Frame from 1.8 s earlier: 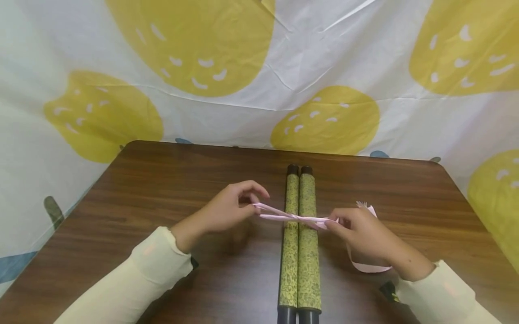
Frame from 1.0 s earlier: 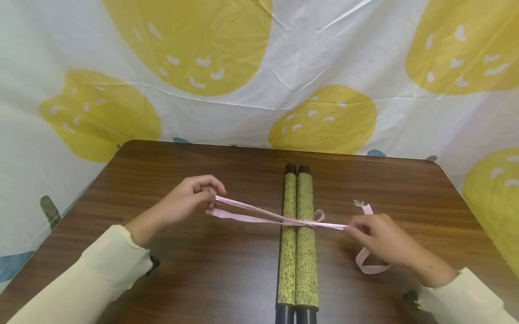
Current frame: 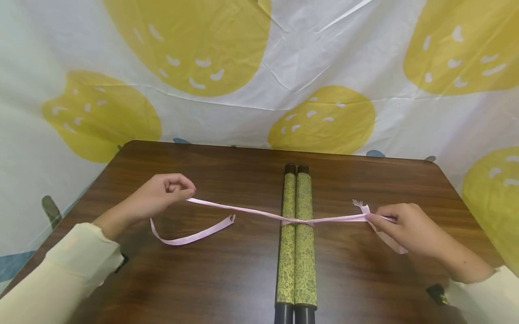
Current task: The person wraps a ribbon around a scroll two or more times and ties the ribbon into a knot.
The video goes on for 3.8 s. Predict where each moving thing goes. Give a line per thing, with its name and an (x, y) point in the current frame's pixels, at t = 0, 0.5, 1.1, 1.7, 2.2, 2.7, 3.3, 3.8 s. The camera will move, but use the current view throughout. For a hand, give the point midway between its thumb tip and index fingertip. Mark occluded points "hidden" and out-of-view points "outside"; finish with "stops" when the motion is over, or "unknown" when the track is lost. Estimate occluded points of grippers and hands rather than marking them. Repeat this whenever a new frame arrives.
left hand: (196, 190) (196, 199) (200, 205) (216, 206) (264, 218) (266, 225) (279, 222) (291, 212)
right hand: (362, 221) (362, 223) (356, 227) (352, 225) (321, 221) (317, 224) (320, 227) (320, 228)

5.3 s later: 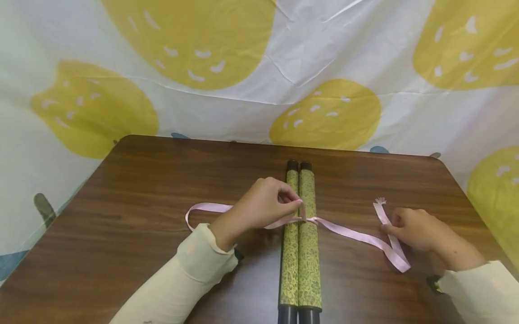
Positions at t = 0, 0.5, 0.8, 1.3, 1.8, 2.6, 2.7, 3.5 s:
left hand: (294, 202) (295, 202) (294, 203) (295, 204) (293, 204) (296, 205) (296, 205) (283, 190)
right hand: (374, 223) (358, 207) (331, 193) (299, 188) (293, 189) (297, 204) (295, 204) (306, 206)

